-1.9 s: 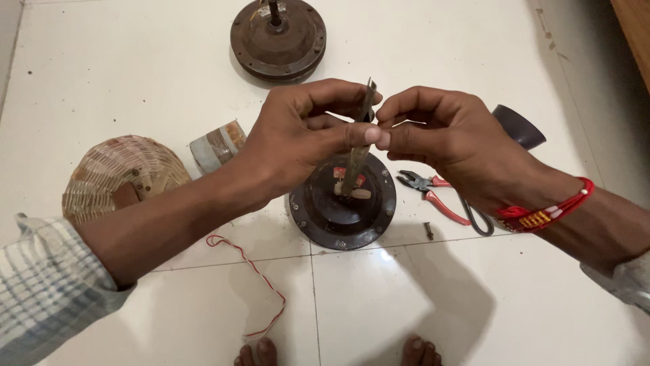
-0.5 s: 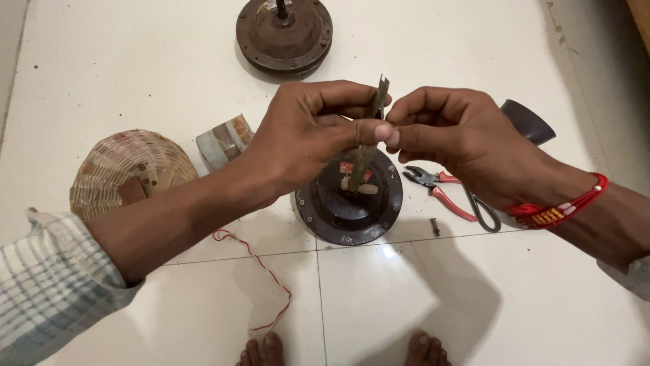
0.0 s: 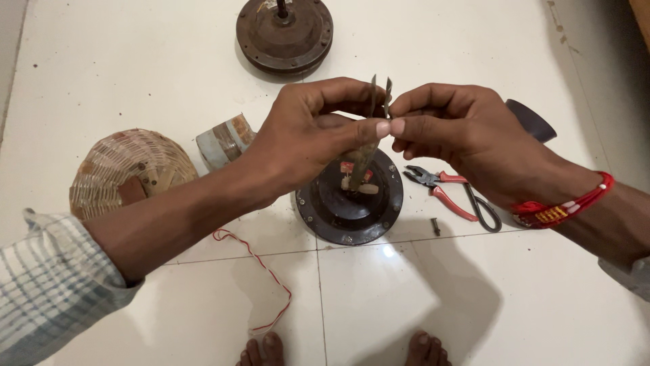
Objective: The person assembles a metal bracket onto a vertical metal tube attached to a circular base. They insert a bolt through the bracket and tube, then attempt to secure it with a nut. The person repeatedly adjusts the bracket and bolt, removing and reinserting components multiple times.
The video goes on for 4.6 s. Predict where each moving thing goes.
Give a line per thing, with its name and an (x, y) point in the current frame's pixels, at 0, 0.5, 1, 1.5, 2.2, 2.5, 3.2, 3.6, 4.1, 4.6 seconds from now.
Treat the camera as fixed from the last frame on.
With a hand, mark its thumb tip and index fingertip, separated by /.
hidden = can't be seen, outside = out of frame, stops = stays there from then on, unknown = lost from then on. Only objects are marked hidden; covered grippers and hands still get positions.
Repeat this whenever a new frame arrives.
metal bracket plate with holes: (388, 98) (388, 120) (385, 119) (379, 118) (381, 113) stops
metal bracket plate with holes: (372, 98) (391, 101) (381, 119) (375, 120) (376, 114) stops
steel bolt: hidden (380, 117) (380, 116) (373, 111) stops
small metal nut: hidden (392, 121) (391, 116) (389, 112) (391, 106) (390, 106) (389, 107) (391, 104) (390, 105) (396, 105)
left hand: (383, 129)/(381, 104) (374, 133)/(372, 95) (373, 120)/(381, 115) (366, 86)/(356, 140) (389, 83)/(366, 137) (369, 81)/(357, 131) (369, 82)/(354, 147) (367, 83)/(349, 145) (367, 85)/(350, 143) (368, 92)/(359, 146)
right hand: (400, 127)/(391, 123) (405, 118)/(396, 124) (403, 121)/(395, 115) (401, 124)/(393, 106) (403, 118)/(394, 104) (402, 117)/(393, 103) (401, 120)/(391, 106) (402, 116)/(391, 101) (401, 119)/(393, 104) (404, 118)/(396, 102)

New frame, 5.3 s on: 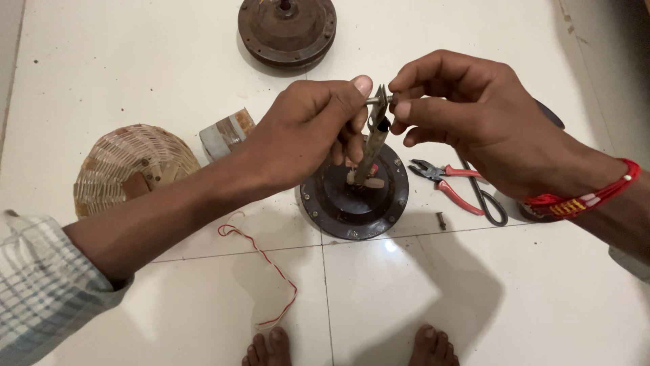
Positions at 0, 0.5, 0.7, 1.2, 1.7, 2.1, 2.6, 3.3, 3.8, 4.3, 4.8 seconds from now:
metal bracket plate with holes: (381, 106) (385, 105) (382, 98) (386, 95) (389, 101) (391, 103) (389, 104) (410, 81) stops
metal bracket plate with holes: (376, 108) (381, 107) (377, 101) (381, 99) (383, 105) (387, 105) (385, 106) (421, 71) (407, 86) (394, 100) (383, 114)
steel bolt: (375, 101) (378, 99) (381, 94) (382, 95) (385, 101) (385, 96) (381, 107) (391, 106) hidden hidden hidden
small metal nut: (395, 99) (397, 99) (402, 99) (424, 121) hidden hidden hidden hidden hidden hidden hidden
left hand: (365, 81)/(356, 138) (368, 79)/(360, 136) (367, 78)/(362, 131) (373, 81)/(369, 128) (380, 93)/(375, 119) (383, 110)/(382, 104) (370, 118)/(380, 102) (374, 120)/(381, 97) (379, 127)/(388, 104) (381, 96)/(397, 116) (386, 108)/(382, 111)
right hand: (407, 112)/(394, 98) (415, 104)/(404, 95) (420, 102)/(405, 95) (399, 87)/(400, 111) (399, 96)/(419, 124) (404, 97)/(426, 125) (396, 101)/(392, 133) (405, 82)/(420, 111) (395, 111)/(392, 103) (396, 107)/(388, 115) (394, 107)/(390, 115)

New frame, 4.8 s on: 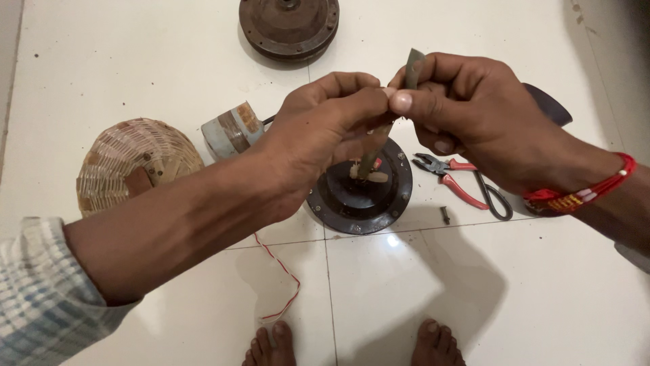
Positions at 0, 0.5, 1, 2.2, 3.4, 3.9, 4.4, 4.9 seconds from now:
metal bracket plate with holes: (412, 75) (416, 79) (418, 74) (411, 92) (399, 102) (398, 100) (400, 101) (401, 104)
metal bracket plate with holes: (386, 107) (378, 86) (384, 88) (363, 119) (359, 122) (373, 122) (372, 132) (374, 135)
left hand: (390, 101)/(385, 104) (382, 114)/(379, 64) (397, 113)/(409, 81) (355, 133)/(380, 83) (354, 122)/(375, 52) (365, 133)/(378, 74) (368, 134)/(374, 90) (369, 132)/(370, 99)
right hand: (398, 100)/(393, 108) (398, 100)/(396, 108) (413, 81)/(406, 106) (400, 104)/(404, 122) (387, 110)/(408, 133) (385, 109)/(398, 131) (391, 113)/(403, 132) (390, 111)/(404, 134)

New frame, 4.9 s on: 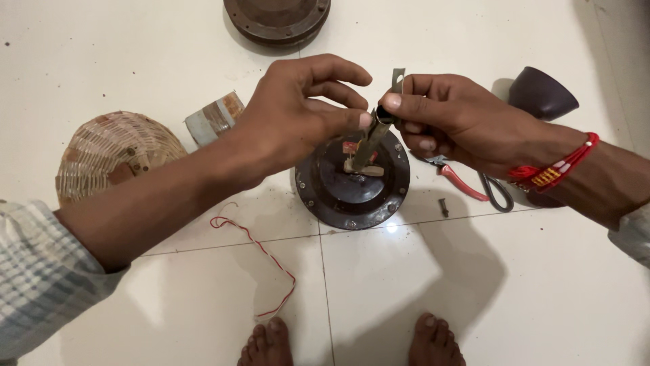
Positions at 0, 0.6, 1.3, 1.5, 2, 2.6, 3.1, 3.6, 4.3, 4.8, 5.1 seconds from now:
metal bracket plate with holes: (397, 91) (400, 90) (395, 95) (395, 97) (387, 95) (387, 93) (388, 95) (386, 97) (387, 100) (385, 101) (381, 98)
left hand: (364, 121)/(365, 86) (365, 127)/(380, 81) (368, 121)/(374, 73) (364, 115)/(375, 66) (367, 108)/(366, 81) (365, 120)/(367, 91) (363, 107)/(364, 109) (360, 128)/(367, 111) (367, 123)/(386, 105) (363, 123)/(387, 100) (360, 122)/(379, 103)
right hand: (386, 99)/(401, 122) (390, 100)/(394, 120) (414, 96)/(388, 106) (401, 104)/(386, 111) (397, 102)/(390, 108) (399, 119)/(389, 108) (391, 126)/(387, 109) (394, 127)/(389, 115) (390, 128)/(385, 107) (406, 114)/(403, 97) (423, 99)/(418, 104)

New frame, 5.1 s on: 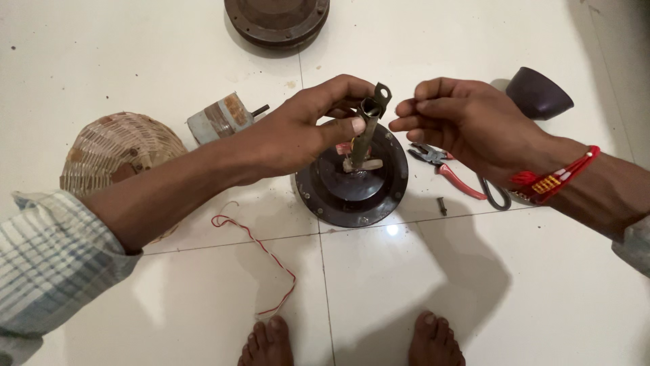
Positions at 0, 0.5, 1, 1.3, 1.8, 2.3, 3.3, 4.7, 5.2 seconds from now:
metal bracket plate with holes: (381, 99) (381, 97) (387, 101) (392, 111) (389, 124) (390, 134) (388, 131) (388, 124) (386, 121)
steel bolt: (371, 110) (367, 108) (371, 110) (368, 112) (366, 116) (375, 125) (376, 124) stops
small metal nut: (418, 104) hidden hidden hidden hidden hidden (391, 118) (391, 112) (387, 109)
left hand: (360, 123)/(378, 104) (357, 122)/(372, 101) (366, 125)/(380, 99) (362, 126)/(373, 101) (358, 132)/(375, 110) (365, 140)/(382, 117) (366, 140)/(385, 118) (364, 135)/(384, 104) (363, 138)/(373, 106)
right hand: (422, 100)/(417, 104) (410, 111)/(391, 109) (407, 107)/(387, 102) (396, 126)/(380, 101) (401, 139)/(395, 111) (405, 131)/(393, 127) (399, 117)/(381, 102) (401, 115)/(387, 106) (394, 109)/(386, 114)

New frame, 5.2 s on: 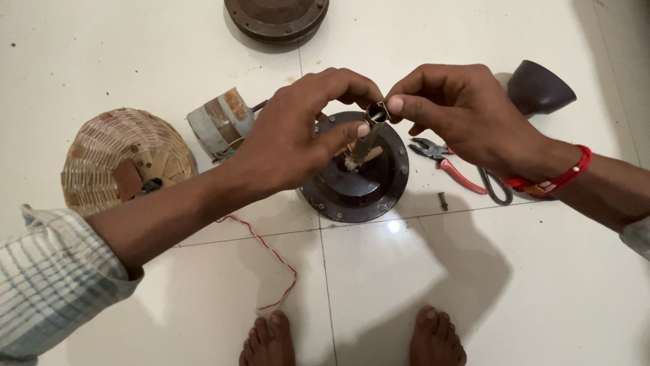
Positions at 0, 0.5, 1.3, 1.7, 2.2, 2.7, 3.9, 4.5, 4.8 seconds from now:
left hand: (364, 134)/(374, 101) (366, 139)/(376, 106) (367, 132)/(378, 98) (370, 134)/(379, 99) (370, 135)/(378, 104) (361, 126)/(381, 94) (361, 115)/(350, 97) stops
right hand: (395, 104)/(387, 110) (392, 98)/(400, 134) (407, 95)/(410, 133) (417, 89)/(399, 113) (406, 108)/(399, 115) (402, 106)/(402, 125) (389, 95)/(399, 140) (396, 101)/(399, 123) (396, 91)/(408, 139)

